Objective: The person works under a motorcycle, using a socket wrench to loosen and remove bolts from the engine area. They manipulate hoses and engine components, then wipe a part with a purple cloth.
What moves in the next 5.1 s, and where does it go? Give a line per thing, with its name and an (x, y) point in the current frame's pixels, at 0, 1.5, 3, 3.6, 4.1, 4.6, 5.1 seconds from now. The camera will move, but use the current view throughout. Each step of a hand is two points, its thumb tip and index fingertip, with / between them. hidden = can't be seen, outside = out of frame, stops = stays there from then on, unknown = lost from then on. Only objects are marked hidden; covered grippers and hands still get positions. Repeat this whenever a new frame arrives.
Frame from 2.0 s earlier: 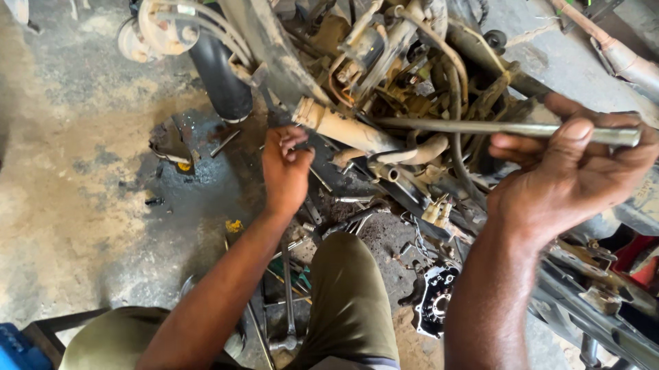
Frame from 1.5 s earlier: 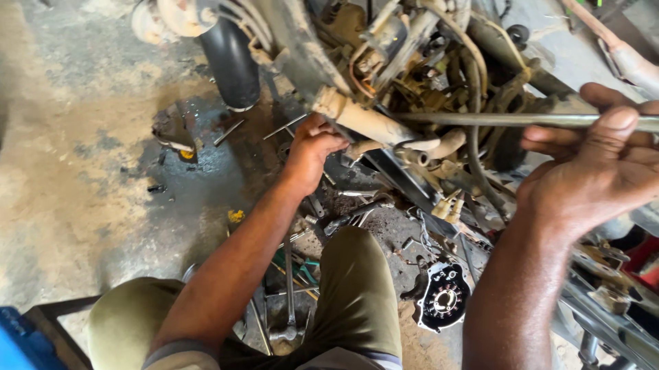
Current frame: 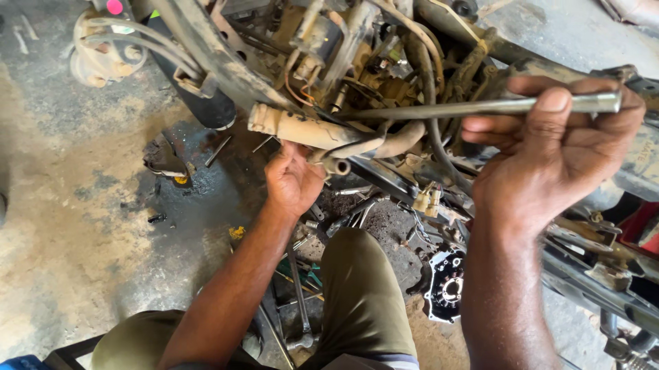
long metal socket wrench: (489, 107) (487, 118) (435, 136) (448, 117) (454, 112) (457, 109) (452, 120)
left hand: (285, 150)/(305, 130) (291, 138)/(314, 126) (304, 151)/(303, 133) (300, 150)/(301, 126) (305, 144)/(311, 137) (306, 146)/(310, 127) (309, 152)/(305, 143)
right hand: (565, 92)/(577, 85) (524, 136)/(534, 117) (490, 152)/(466, 110) (486, 131)/(486, 107) (497, 120)/(493, 101) (496, 118)/(493, 102) (500, 133)/(499, 108)

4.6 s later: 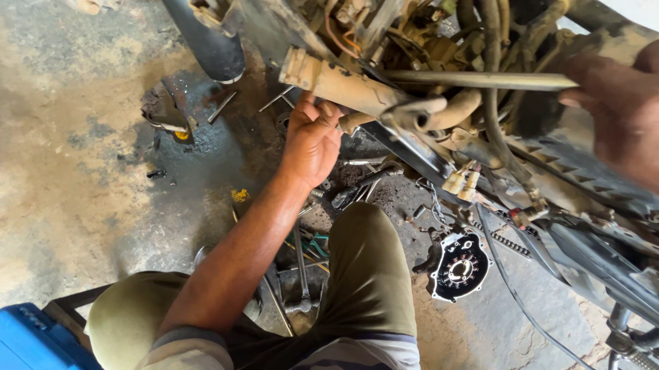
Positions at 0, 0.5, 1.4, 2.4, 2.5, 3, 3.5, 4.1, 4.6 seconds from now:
long metal socket wrench: (510, 80) (503, 92) (490, 92) (495, 96) (497, 96) (491, 91) (500, 89) stops
left hand: (330, 109)/(334, 87) (331, 116)/(326, 106) (326, 116)/(325, 104) (286, 99)/(308, 80) (285, 101)/(306, 81) (289, 100)/(304, 87) (314, 115)/(316, 97) (324, 116)/(327, 101) (323, 120)/(322, 97)
right hand: (555, 94)/(556, 74) (558, 112)/(565, 82) (555, 123)/(569, 105) (543, 140)/(558, 78) (536, 137)/(558, 75) (547, 127)/(568, 81) (545, 135)/(564, 85) (537, 171)/(580, 112) (543, 205)/(596, 107)

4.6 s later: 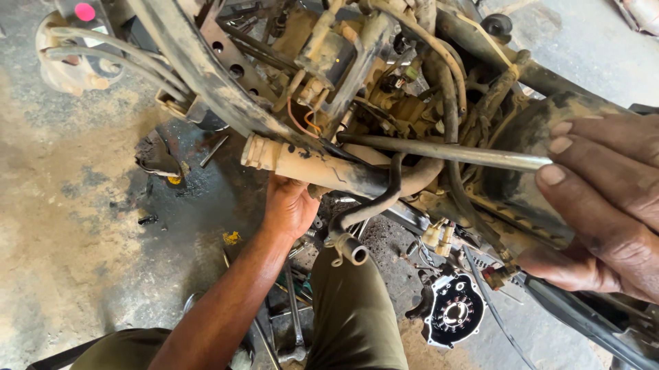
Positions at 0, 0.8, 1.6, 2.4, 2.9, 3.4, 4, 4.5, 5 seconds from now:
long metal socket wrench: (458, 153) (457, 152) (456, 149) (464, 151) (459, 151) (475, 147) (438, 166) (431, 195) (456, 186)
left hand: (304, 173)/(303, 149) (303, 174)/(301, 151) (307, 172)/(314, 155) (295, 164)/(296, 146) (301, 166)/(301, 157) (318, 180)/(316, 162) (285, 195)/(285, 183) (281, 175)/(281, 168) (288, 174)/(291, 170)
right hand: (513, 268)/(549, 177) (513, 289)/(546, 182) (511, 265)/(554, 156) (512, 196)/(526, 160) (519, 172)/(542, 164) (508, 181)/(508, 153) (499, 193)/(512, 175) (514, 224)/(511, 228) (525, 202)/(515, 197)

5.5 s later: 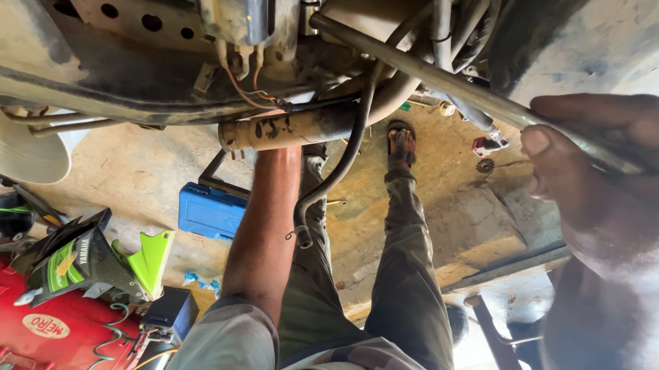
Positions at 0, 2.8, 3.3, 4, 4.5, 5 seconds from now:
long metal socket wrench: (468, 92) (498, 107) (587, 114) (483, 96) stops
left hand: (289, 45)/(293, 39) outside unknown
right hand: (534, 125)/(551, 104) outside/(551, 222) outside (584, 241)/(565, 235) outside outside

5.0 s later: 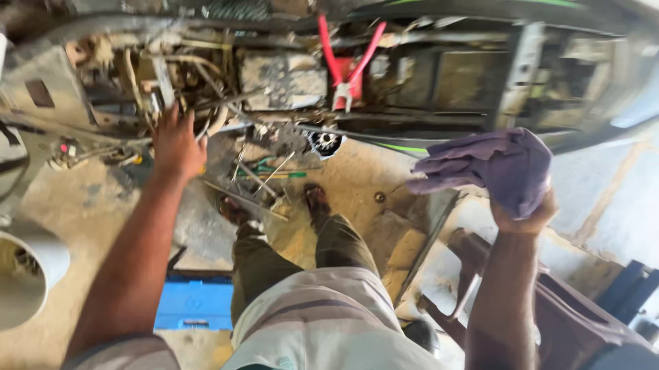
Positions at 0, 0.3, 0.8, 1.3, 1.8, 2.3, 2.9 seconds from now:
purple cloth: (494, 166) (402, 212) outside (445, 330) (607, 360) (622, 201) outside
left hand: (209, 137)/(192, 106) (206, 212)/(193, 185) (194, 214)/(184, 192) (330, 210)/(329, 189) (497, 246)/(506, 226) (621, 219)/(636, 181) (635, 66)/(656, 56)
right hand: (498, 181)/(496, 147) (421, 224)/(427, 201) outside (464, 348)/(451, 332) outside/(603, 354) (629, 251)/(634, 210) outside

